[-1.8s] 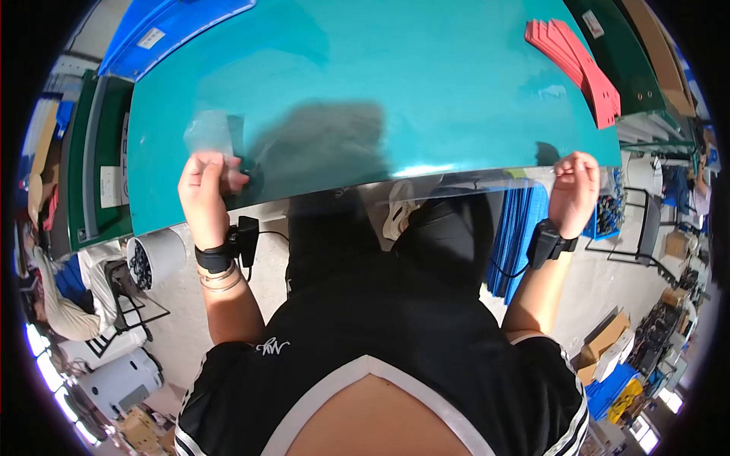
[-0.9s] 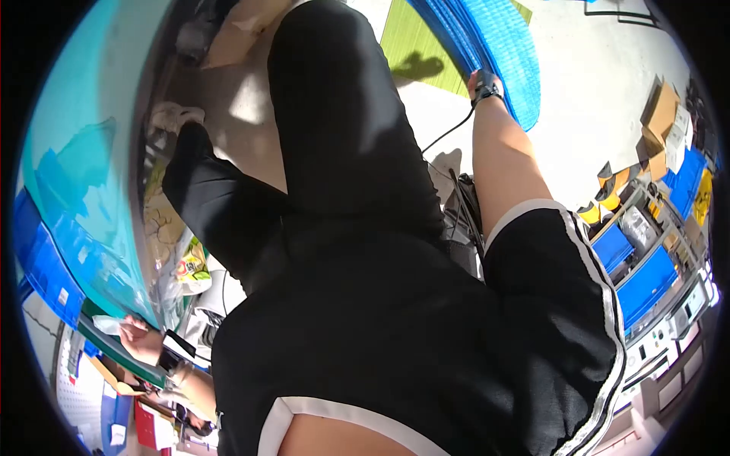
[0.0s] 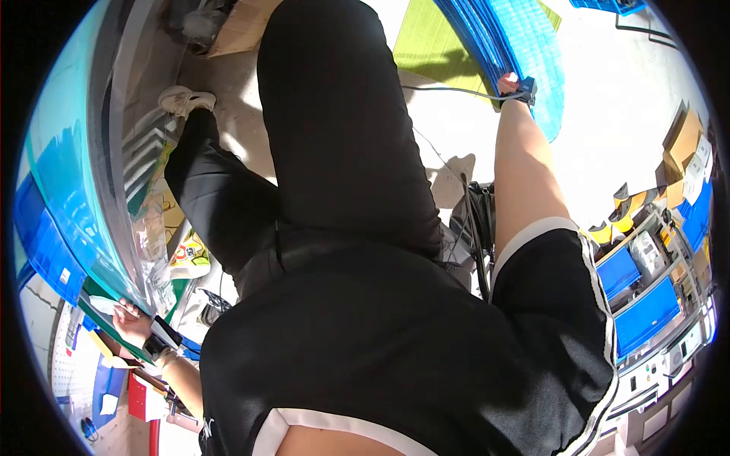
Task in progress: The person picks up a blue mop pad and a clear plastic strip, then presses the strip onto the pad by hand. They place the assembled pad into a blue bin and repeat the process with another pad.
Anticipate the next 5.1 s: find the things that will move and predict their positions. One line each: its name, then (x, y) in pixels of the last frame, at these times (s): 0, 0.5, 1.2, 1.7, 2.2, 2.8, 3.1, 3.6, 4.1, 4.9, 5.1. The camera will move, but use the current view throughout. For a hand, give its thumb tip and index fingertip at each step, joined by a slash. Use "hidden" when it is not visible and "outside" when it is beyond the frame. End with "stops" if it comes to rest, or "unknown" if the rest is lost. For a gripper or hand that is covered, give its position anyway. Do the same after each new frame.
blue mop pad: (536, 57) (537, 62) hidden hidden (82, 255) stops
clear plastic strip: (104, 304) (104, 305) (111, 288) (114, 319) (157, 341) (127, 310) (131, 314) (138, 318) (137, 317) (125, 316) (129, 318)
left hand: (113, 310)/(117, 303) (112, 309)/(117, 303) (119, 299)/(122, 291) (122, 326)/(122, 322) (171, 347)/(158, 341) (137, 326)/(118, 330) (152, 334)/(133, 342) (166, 330)/(143, 333) (165, 329)/(148, 330) (156, 328)/(139, 328) (157, 324)/(140, 324)
right hand: (509, 74)/(511, 83) (509, 74)/(515, 84) (700, 222)/(704, 212) unknown

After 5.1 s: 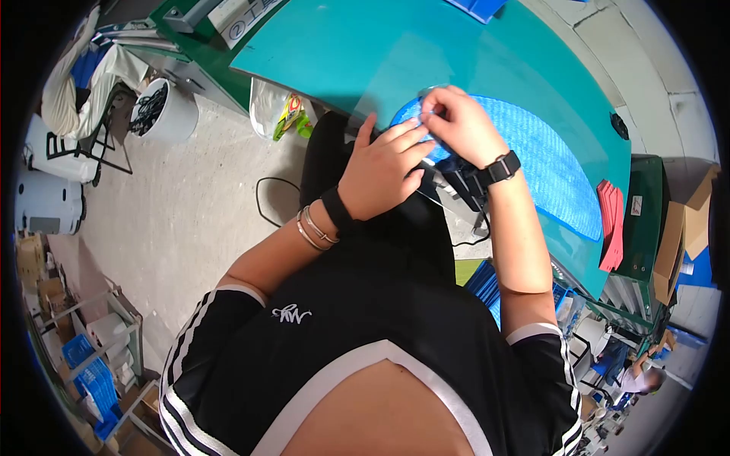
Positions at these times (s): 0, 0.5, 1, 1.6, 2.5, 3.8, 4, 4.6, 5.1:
clear plastic strip: (422, 114) (425, 120) (436, 116) (464, 113) (449, 115) (476, 123) (466, 119) (468, 120) (472, 127)
left hand: (416, 171)/(427, 146) (403, 172)/(410, 159) (401, 174)/(402, 167) (432, 189)/(443, 168) (437, 180)/(448, 157) (486, 93)/(477, 94) (478, 92)/(469, 91) (473, 100)/(466, 91) (493, 113)/(486, 105)
right hand: (430, 112)/(433, 107) (426, 150)/(430, 108) (450, 92)/(455, 87) (500, 90)/(494, 97) (457, 129)/(465, 106) (466, 177)/(472, 158) (481, 167)/(486, 153) (465, 166)/(465, 138) (452, 193)/(457, 165)

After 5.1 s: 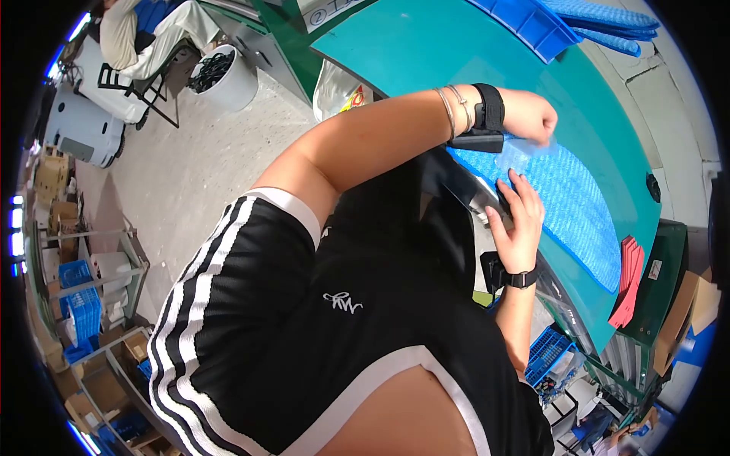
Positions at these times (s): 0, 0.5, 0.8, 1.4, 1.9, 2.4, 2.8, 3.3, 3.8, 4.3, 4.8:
clear plastic strip: (521, 154) (527, 156) (528, 151) (527, 150) (546, 151) (522, 184) (523, 186) (526, 180) (528, 225) (534, 204) (536, 208)
left hand: (542, 145)/(536, 137) (553, 141)/(545, 135) (546, 133)/(544, 132) (545, 133)/(542, 132) (562, 141)/(556, 138) (535, 157)/(529, 153) (529, 165)/(536, 157) (511, 195)/(534, 176) (518, 197)/(537, 192) (525, 192)/(543, 185) (522, 207)/(545, 199)
right hand: (492, 209)/(502, 185) (509, 222)/(517, 202) (530, 206)/(533, 193) (499, 203)/(519, 171) (521, 219)/(532, 200) (511, 217)/(516, 199) (509, 213)/(516, 194) (511, 219)/(510, 222) (540, 246)/(545, 254) (549, 220)/(553, 219) (548, 218)/(551, 213)

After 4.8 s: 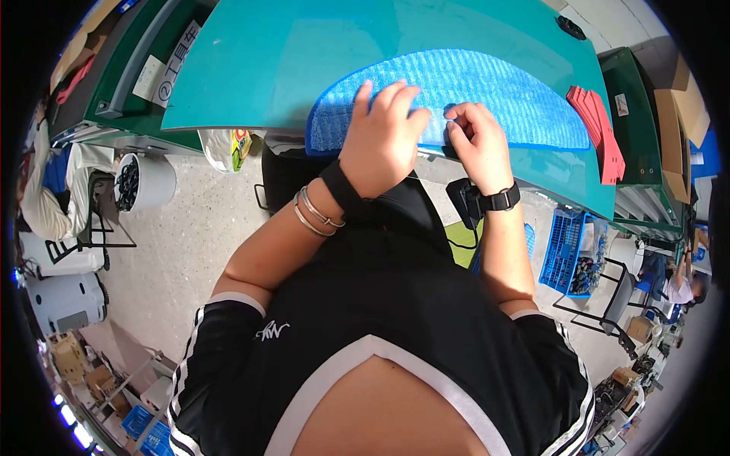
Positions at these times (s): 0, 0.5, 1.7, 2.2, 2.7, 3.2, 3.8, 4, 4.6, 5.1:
clear plastic strip: (429, 127) (413, 121) (370, 139) (381, 104) (381, 102) (385, 99) (383, 73) (379, 73) (381, 73) (392, 55)
left hand: (410, 137)/(428, 112) (282, 148)/(289, 148) (318, 127)/(307, 86) (354, 91)/(360, 77) (353, 110)/(354, 94) (343, 96)/(334, 85) (353, 53)/(352, 46) (400, 78)/(400, 75) (341, 69)/(329, 47) (356, 52)/(348, 54)
right hand: (453, 127)/(453, 119) (456, 123)/(452, 118) (420, 135)/(413, 132) (419, 95)/(417, 91) (413, 102)/(414, 91) (430, 97)/(421, 92) (415, 89)/(414, 75) (417, 88)/(415, 74) (423, 81)/(412, 66) (430, 54)/(419, 43)

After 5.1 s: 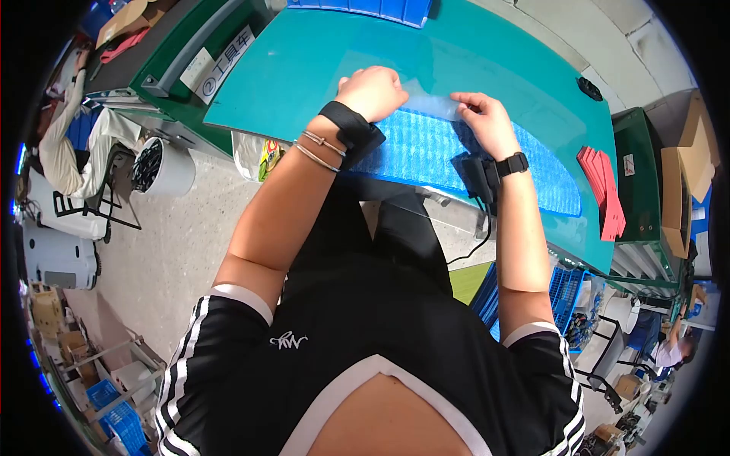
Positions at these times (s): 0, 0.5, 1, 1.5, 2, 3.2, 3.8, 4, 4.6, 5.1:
clear plastic strip: (429, 103) (442, 110) (429, 105) (463, 95) (471, 111) (477, 97) (468, 130) (463, 131) (490, 104) (503, 120)
left hand: (399, 95)/(391, 95) (434, 98)/(432, 98) (397, 89)/(394, 76) (439, 83)/(437, 84) (462, 105)/(467, 101) (435, 79)/(437, 60) (452, 121)/(460, 118) (445, 120)/(449, 117) (455, 104)/(445, 90) (500, 111)/(496, 107)
right hand: (461, 107)/(453, 95) (457, 112)/(452, 103) (460, 109)/(452, 103) (494, 102)/(484, 92) (483, 115)/(479, 107) (512, 104)/(505, 94) (479, 137)/(478, 128) (483, 139)/(478, 129) (520, 124)/(516, 118) (511, 124)/(506, 120)

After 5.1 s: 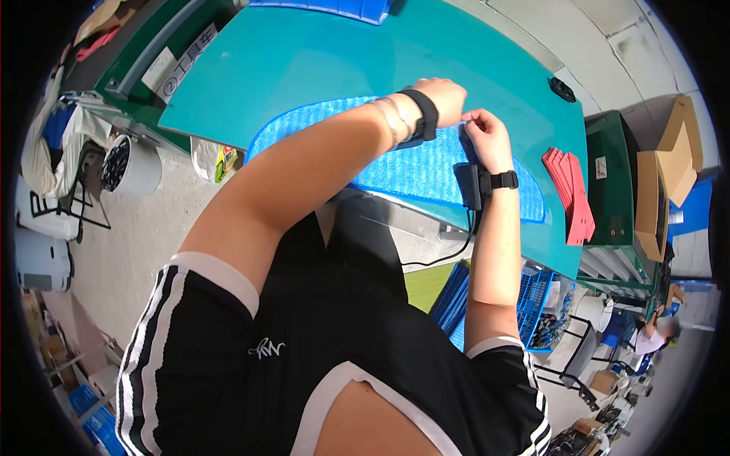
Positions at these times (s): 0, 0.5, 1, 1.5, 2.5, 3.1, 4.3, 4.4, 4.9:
clear plastic strip: (459, 120) (450, 117) (471, 111) (460, 131) (457, 127) (405, 142) (443, 141) (446, 145) (447, 148)
left hand: (454, 110)/(451, 106) (423, 99)/(428, 98) (443, 104)/(441, 94) (448, 121)/(450, 113) (428, 117)/(434, 97) (385, 132)/(387, 118) (459, 177)/(461, 165) (455, 175)/(458, 161) (363, 127)/(360, 108)
right hand: (467, 124)/(462, 120) (471, 122)/(466, 119) (495, 121)/(492, 115) (470, 138)/(471, 134) (491, 138)/(490, 128) (428, 153)/(427, 145) (477, 160)/(474, 151) stops

